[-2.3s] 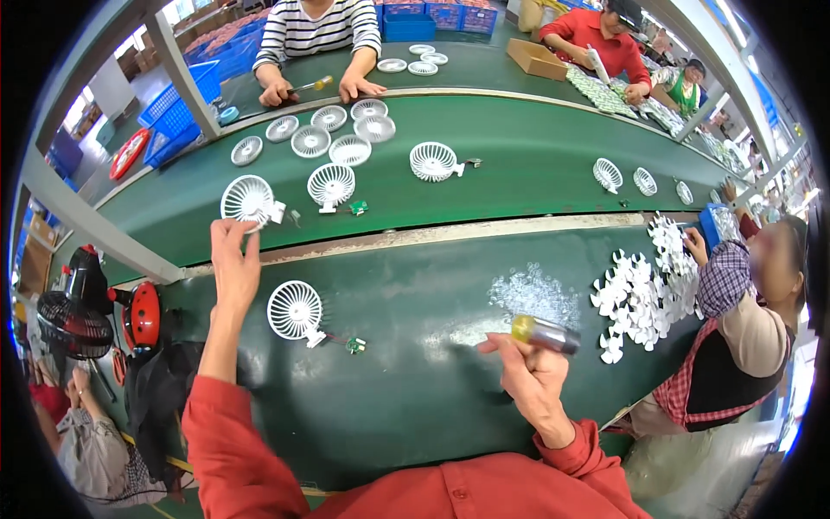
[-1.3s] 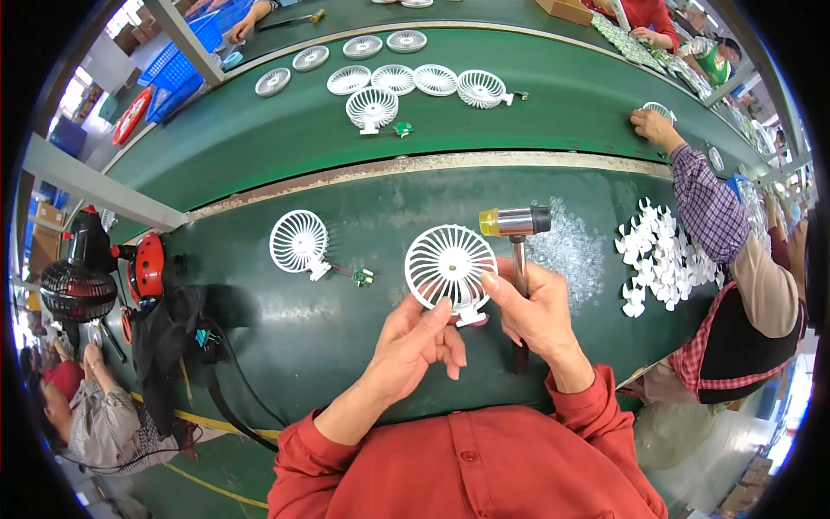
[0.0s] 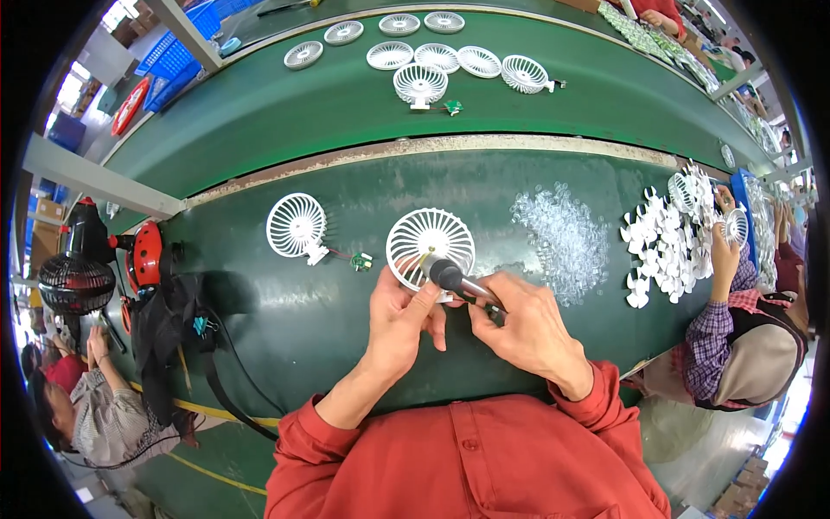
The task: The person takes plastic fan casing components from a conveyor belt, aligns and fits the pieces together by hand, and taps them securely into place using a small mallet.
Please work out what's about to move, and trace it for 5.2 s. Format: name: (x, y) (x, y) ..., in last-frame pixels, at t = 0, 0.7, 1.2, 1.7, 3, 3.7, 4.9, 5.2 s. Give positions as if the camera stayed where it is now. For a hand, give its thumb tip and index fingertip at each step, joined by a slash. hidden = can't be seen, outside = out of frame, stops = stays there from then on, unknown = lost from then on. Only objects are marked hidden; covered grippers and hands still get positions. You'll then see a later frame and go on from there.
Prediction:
small mallet with yellow and black head: (477, 292) (453, 324) (491, 248) (545, 290) (539, 258) (515, 280) (531, 270) (496, 278)
white fan casing with wired circuit board: (431, 249) (449, 270) (445, 304) (438, 302) (448, 318) (473, 330) (388, 104) (388, 104)
white fan casing with wired circuit board: (296, 224) (296, 224) (296, 224) (296, 224) (296, 224) (296, 224) (311, 239) (454, 302)
left hand: (431, 278)/(435, 264) (432, 287)/(448, 307) (459, 337)/(461, 309) (460, 333)/(461, 308) (454, 338)/(435, 283) (471, 352)/(462, 293) (341, 244)/(309, 201) (470, 317)/(451, 255)
right hand: (478, 309)/(477, 288) (464, 325)/(452, 305) (471, 273)/(483, 280) (532, 301)/(530, 279) (517, 277)/(514, 280) (500, 282)/(486, 299) (507, 281)/(498, 281) (476, 299)/(472, 287)

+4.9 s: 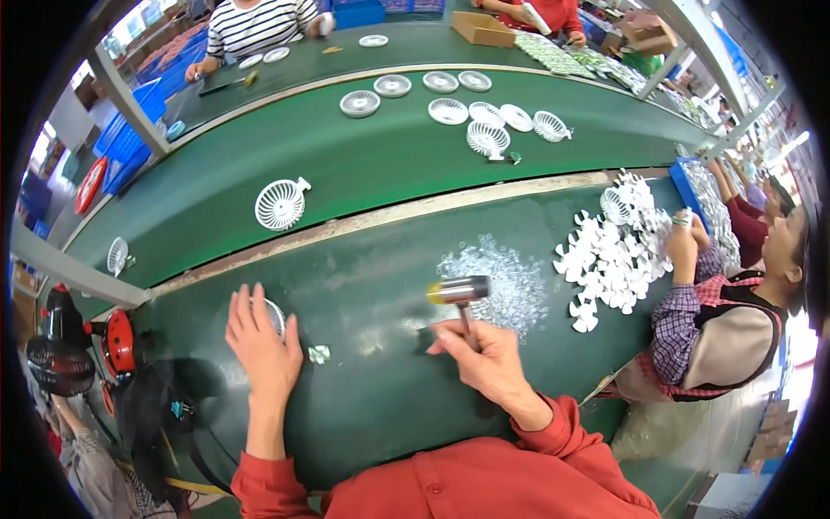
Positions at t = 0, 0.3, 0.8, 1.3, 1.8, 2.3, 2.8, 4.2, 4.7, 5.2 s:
small mallet with yellow and black head: (466, 322) (435, 335) (450, 309) (441, 329) (425, 372) (413, 395) (416, 397) (414, 362) (395, 393) (445, 321)
white fan casing with wired circuit board: (265, 322) (395, 364) (406, 346) (374, 329) (368, 330) (367, 324) (379, 330) (369, 324) (367, 337) (369, 370)
left hand: (293, 323)/(258, 287) (418, 374)/(385, 323) (382, 371)/(393, 358) (377, 358)/(388, 351) (367, 359)/(378, 347) (391, 374)/(368, 338) (394, 385)/(340, 339) (369, 365)/(339, 330) (377, 374)/(356, 343) (403, 404)/(383, 370)
right hand: (444, 337)/(437, 337) (419, 357)/(416, 347) (432, 325)/(427, 332) (414, 345)/(420, 338) (411, 387)/(404, 382) (416, 399)/(400, 373) (421, 390)/(398, 361) (407, 379)/(409, 360) (406, 390)/(389, 372) (408, 349)/(413, 351)

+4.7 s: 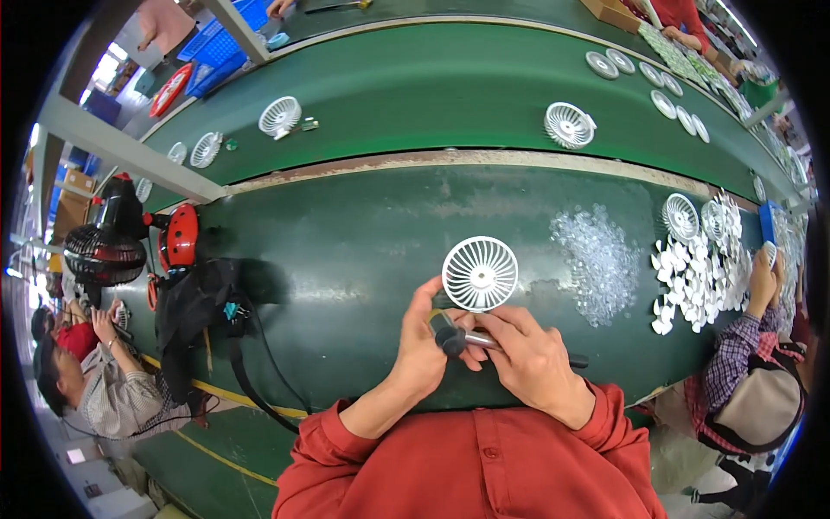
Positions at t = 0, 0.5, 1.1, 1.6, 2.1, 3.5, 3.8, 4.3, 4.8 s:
small mallet with yellow and black head: (485, 341) (557, 278) (540, 283) (574, 285) (574, 278) (530, 292) (533, 298) (520, 298) (522, 299)
white fan casing with wired circuit board: (480, 274) (465, 312) (469, 305) (467, 310) (464, 315) (450, 335) (450, 332) (439, 340) (436, 335)
left hand: (471, 316)/(451, 281) (489, 354)/(484, 313) (480, 341)/(490, 321) (475, 346)/(486, 327) (483, 342)/(467, 288) (474, 352)/(468, 295) (473, 351)/(468, 292) (469, 357)/(464, 299) (466, 354)/(458, 295)
right hand: (495, 341)/(487, 317) (513, 298)/(516, 301) (537, 297)/(542, 283) (568, 298)/(574, 294) (572, 287)/(578, 286) (510, 294)/(497, 303) (501, 315)/(495, 305) (496, 323)/(489, 312) (494, 321)/(486, 308)

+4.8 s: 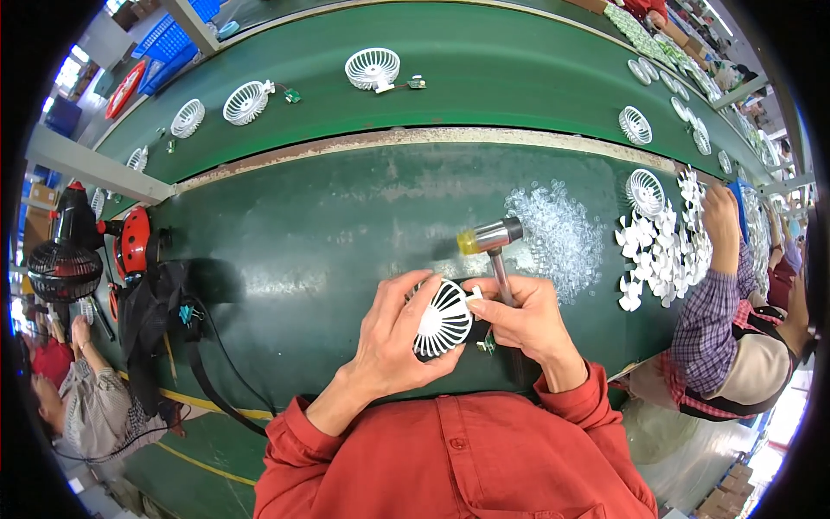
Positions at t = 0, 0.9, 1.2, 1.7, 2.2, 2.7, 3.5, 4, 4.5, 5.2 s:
small mallet with yellow and black head: (502, 279) (523, 265) (536, 278) (528, 271) (513, 259) (508, 249) (478, 289) (475, 289) (455, 319) (502, 248)
white fan casing with wired circuit board: (440, 318) (426, 250) (576, 98) stops
white fan casing with wired circuit board: (246, 103) (246, 103) (246, 103) (289, 125) (443, 276) (437, 272) (410, 247) (419, 253) (429, 262) (427, 289)
left hand: (450, 339)/(441, 278) (432, 255)/(409, 221) (342, 119)/(320, 88) (302, 165)/(304, 155) (402, 302)/(427, 274) (424, 287)/(449, 287) (420, 272)/(446, 274) (432, 285)/(436, 268) (434, 286)/(446, 295) (446, 330)/(447, 315)
right hand: (477, 303)/(466, 290) (499, 276)/(500, 262) (506, 282)/(504, 267) (499, 277)/(493, 264) (489, 271)/(477, 266) (481, 259)/(475, 261) (454, 300)/(454, 294) (473, 318)/(471, 287) (462, 324)/(457, 302) (472, 263)/(476, 277)

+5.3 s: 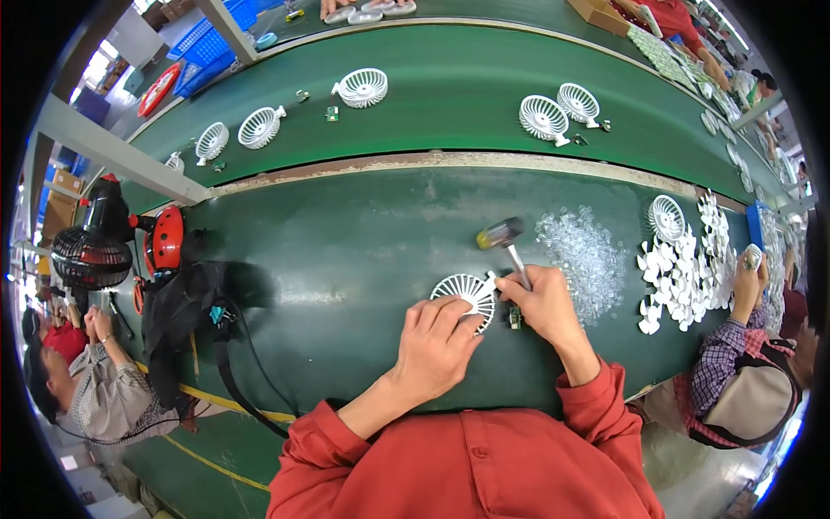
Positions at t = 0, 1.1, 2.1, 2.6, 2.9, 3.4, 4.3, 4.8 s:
small mallet with yellow and black head: (519, 265) (544, 248) (527, 285) (523, 282) (547, 263) (559, 276) (505, 271) (469, 249)
white fan casing with wired circuit board: (462, 304) (448, 305) (469, 322) (465, 313) (459, 290) (423, 129) stops
white fan casing with wired circuit board: (259, 127) (259, 127) (259, 127) (259, 127) (259, 127) (336, 108) (417, 286) (404, 289)
left hand: (473, 339)/(480, 321) (458, 339)/(452, 307) (475, 350)/(472, 293) (474, 342)/(465, 285) (479, 310)/(457, 256) (362, 137)/(354, 115) (379, 256)/(390, 247) (410, 304)/(427, 305)
right hand: (499, 282)/(506, 291) (547, 259)/(555, 260) (513, 287)/(498, 298) (508, 293)/(493, 295) (515, 272)/(510, 263) (528, 273)/(524, 267) (484, 278)/(480, 272) (458, 257)/(458, 277)

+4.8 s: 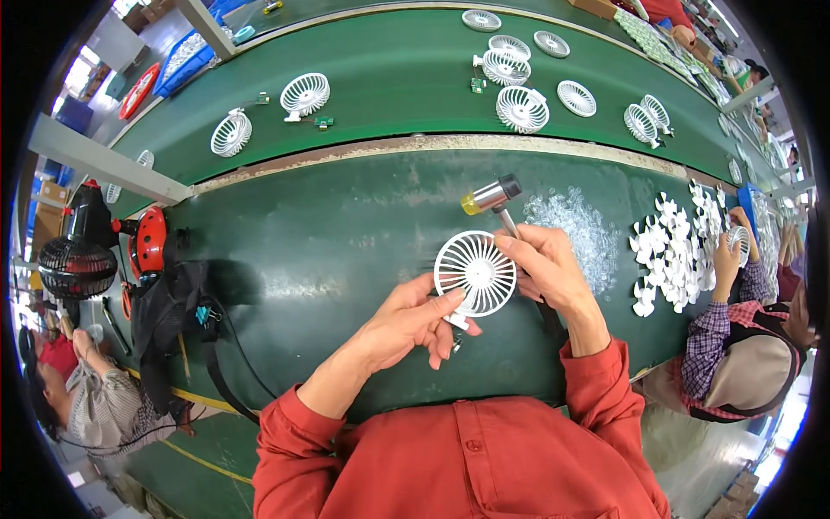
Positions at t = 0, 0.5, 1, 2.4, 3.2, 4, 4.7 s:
small mallet with yellow and black head: (511, 230) (483, 265) (470, 281) (468, 260) (536, 264) (507, 261) (479, 266)
white fan casing with wired circuit board: (475, 274) (435, 242) (433, 240) (417, 281) (397, 283) (398, 301) (398, 313)
left hand: (458, 288)/(466, 289) (434, 274)/(449, 271) (433, 271)/(435, 259) (433, 313)/(440, 293) (420, 318)/(424, 295) (416, 326)/(396, 263) (425, 335)/(407, 268)
right hand: (501, 239)/(499, 258) (468, 279)/(469, 261) (470, 304)/(469, 278) (461, 278)/(477, 281) (525, 274)/(534, 275) (483, 267)/(473, 268) (461, 267)/(444, 281)

